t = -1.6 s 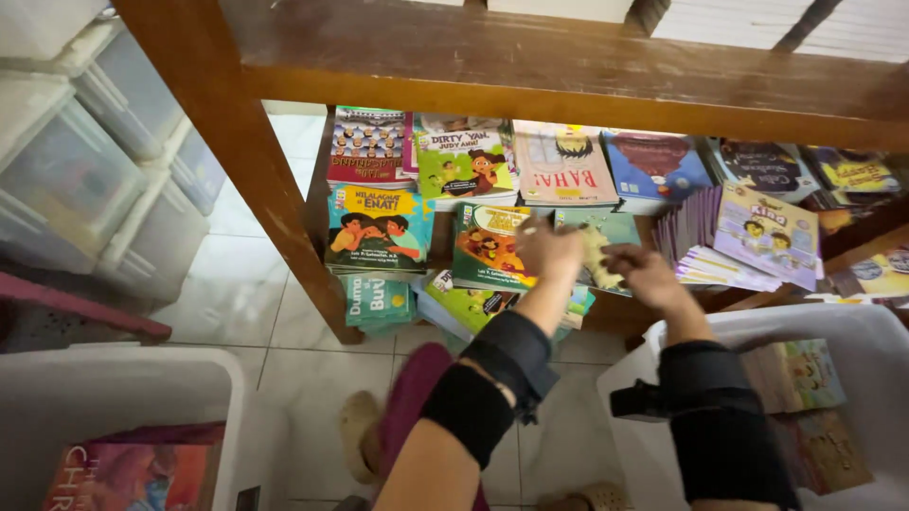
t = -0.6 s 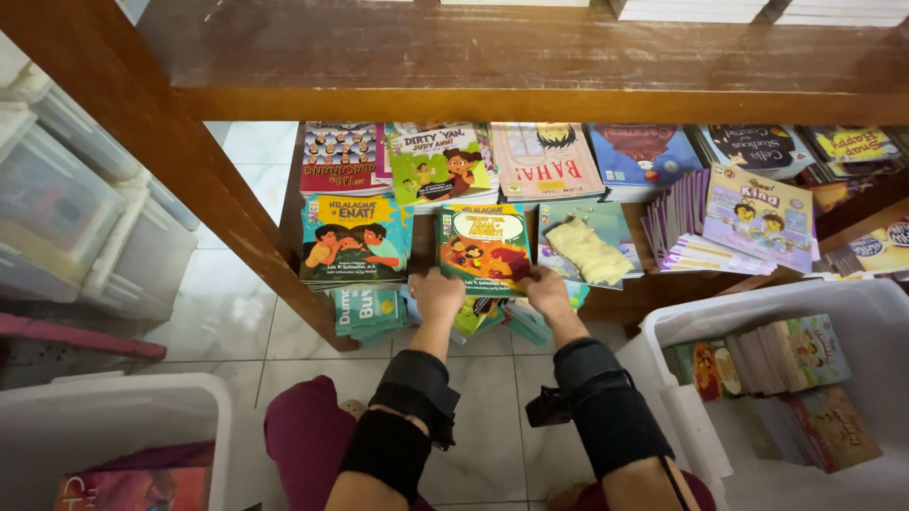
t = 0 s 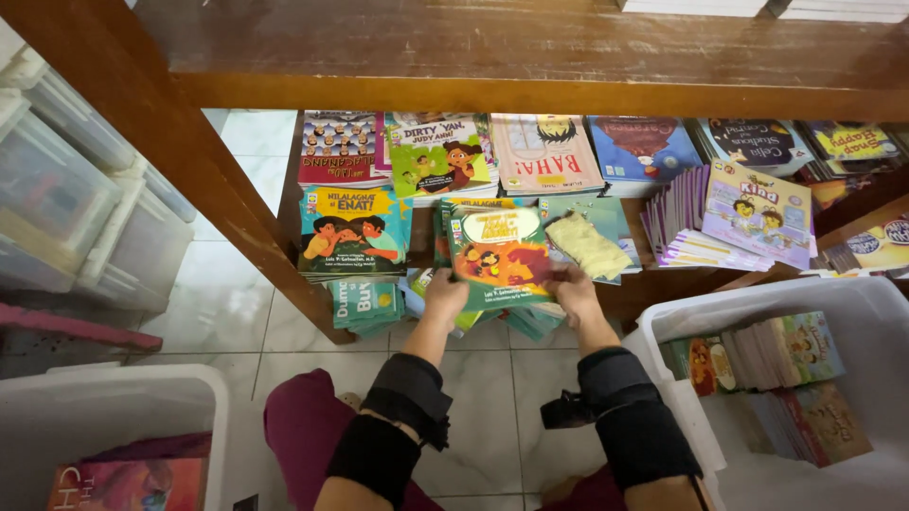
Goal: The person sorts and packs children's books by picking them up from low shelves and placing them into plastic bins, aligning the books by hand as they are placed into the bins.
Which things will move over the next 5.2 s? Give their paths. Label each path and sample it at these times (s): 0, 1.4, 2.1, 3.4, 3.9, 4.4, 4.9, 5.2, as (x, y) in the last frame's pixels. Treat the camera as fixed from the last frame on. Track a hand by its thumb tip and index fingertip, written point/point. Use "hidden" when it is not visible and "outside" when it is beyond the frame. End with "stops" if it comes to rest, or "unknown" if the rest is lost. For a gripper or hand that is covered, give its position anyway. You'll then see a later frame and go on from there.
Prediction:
bunch of green and orange books: (501, 255) (708, 263) outside (743, 392) (734, 392) (742, 409) stops
left hand: (464, 283)/(465, 274) (628, 252)/(627, 235) (871, 391)/(875, 369) (798, 322)/(816, 300) (794, 322)/(813, 302) (798, 323)/(818, 301) (879, 371)/(869, 348) (881, 390)/(877, 363)
right hand: (543, 283)/(546, 268) (738, 279)/(753, 263) outside (716, 428)/(720, 428) (706, 432)/(711, 431) (719, 432)/(734, 444) outside (907, 357)/outside

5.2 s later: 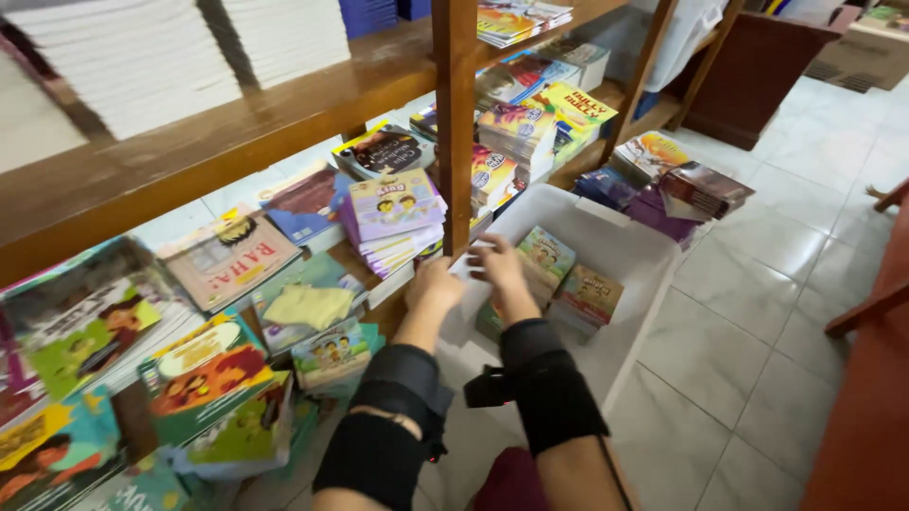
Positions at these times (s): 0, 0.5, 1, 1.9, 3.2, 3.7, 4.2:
bunch of green and orange books: (209, 375) (209, 375) (244, 395) (240, 398) stops
left hand: (454, 278)/(451, 264) (275, 388)/(269, 374) (208, 470)/(188, 462) (214, 463)/(208, 451) (224, 449)/(196, 444) (195, 426)/(159, 419) (210, 426)/(173, 418)
right hand: (479, 247)/(477, 235) (333, 356)/(327, 352) (313, 398)/(317, 378) (304, 403)/(306, 389) (307, 392)/(304, 379) (274, 369)/(271, 360) (279, 370)/(279, 367)

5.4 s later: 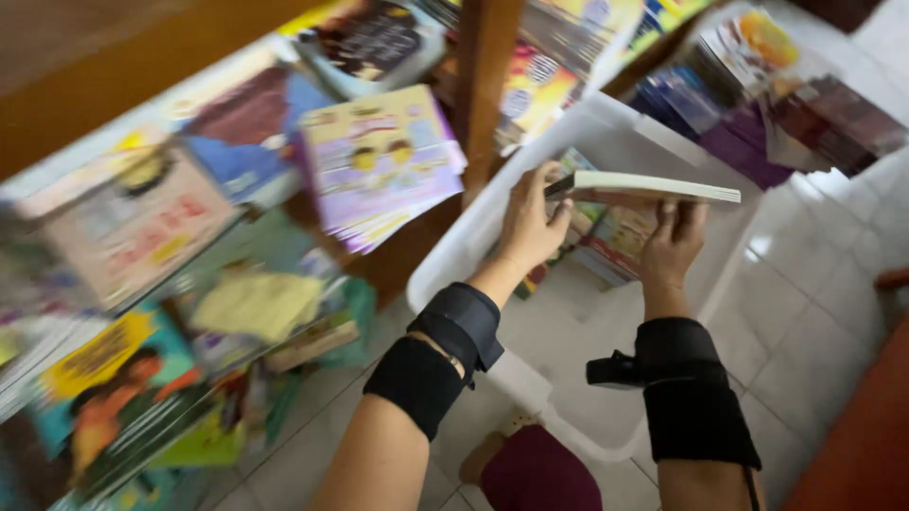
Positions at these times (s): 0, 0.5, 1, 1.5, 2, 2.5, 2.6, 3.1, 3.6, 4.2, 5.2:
yellow cloth: (259, 305) (259, 305) (259, 305) (259, 305) (259, 305) (259, 305) (259, 305) (259, 305) (259, 305) (259, 305) (234, 299)
bunch of green and orange books: (642, 190) (575, 253) (541, 252) stops
teal and yellow Enat book: (108, 393) (108, 393) (108, 393) (108, 393) (108, 393) (108, 393) (108, 393) (108, 393) (108, 393) (108, 393) (95, 409)
left hand: (566, 201)/(557, 168) (517, 198)/(512, 164) (521, 199)/(515, 161) (520, 197)/(515, 158) (522, 202)/(516, 159) (524, 207)/(514, 160) (529, 209)/(514, 155) (559, 212)/(549, 181) (402, 298)/(402, 268) (158, 460)/(158, 436) (103, 445)/(48, 448)
right hand: (672, 201)/(685, 184) (598, 282)/(604, 274) (554, 282)/(554, 281) (551, 276)/(554, 277) (552, 277)/(557, 279) (582, 271)/(592, 270) (597, 267)/(606, 265) (663, 229)/(663, 221) (450, 251)/(438, 238) (232, 368)/(223, 360) (266, 321)/(237, 276)

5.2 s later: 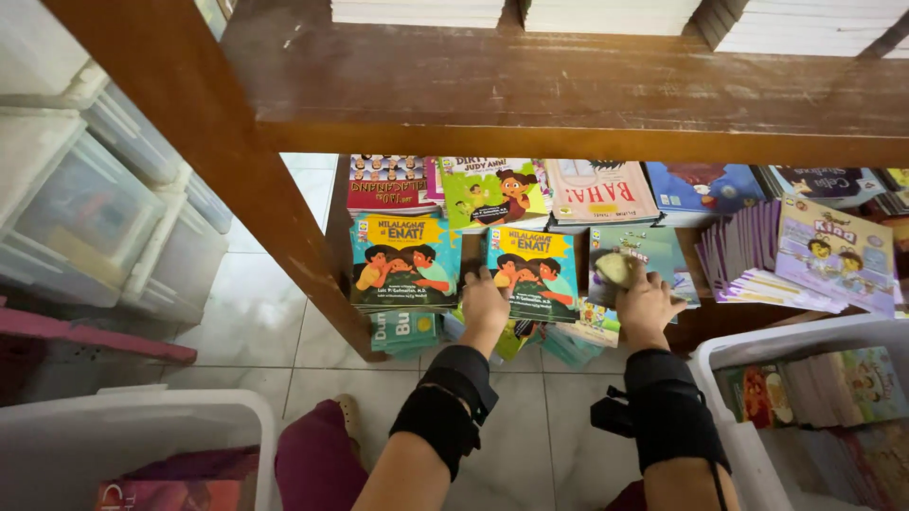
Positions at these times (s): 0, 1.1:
yellow cloth: (616, 268) (573, 333)
teal and yellow Enat book: (533, 271) (548, 311)
left hand: (510, 290)/(484, 271) (556, 343)/(552, 314)
right hand: (624, 293)/(633, 258) (570, 347)/(594, 311)

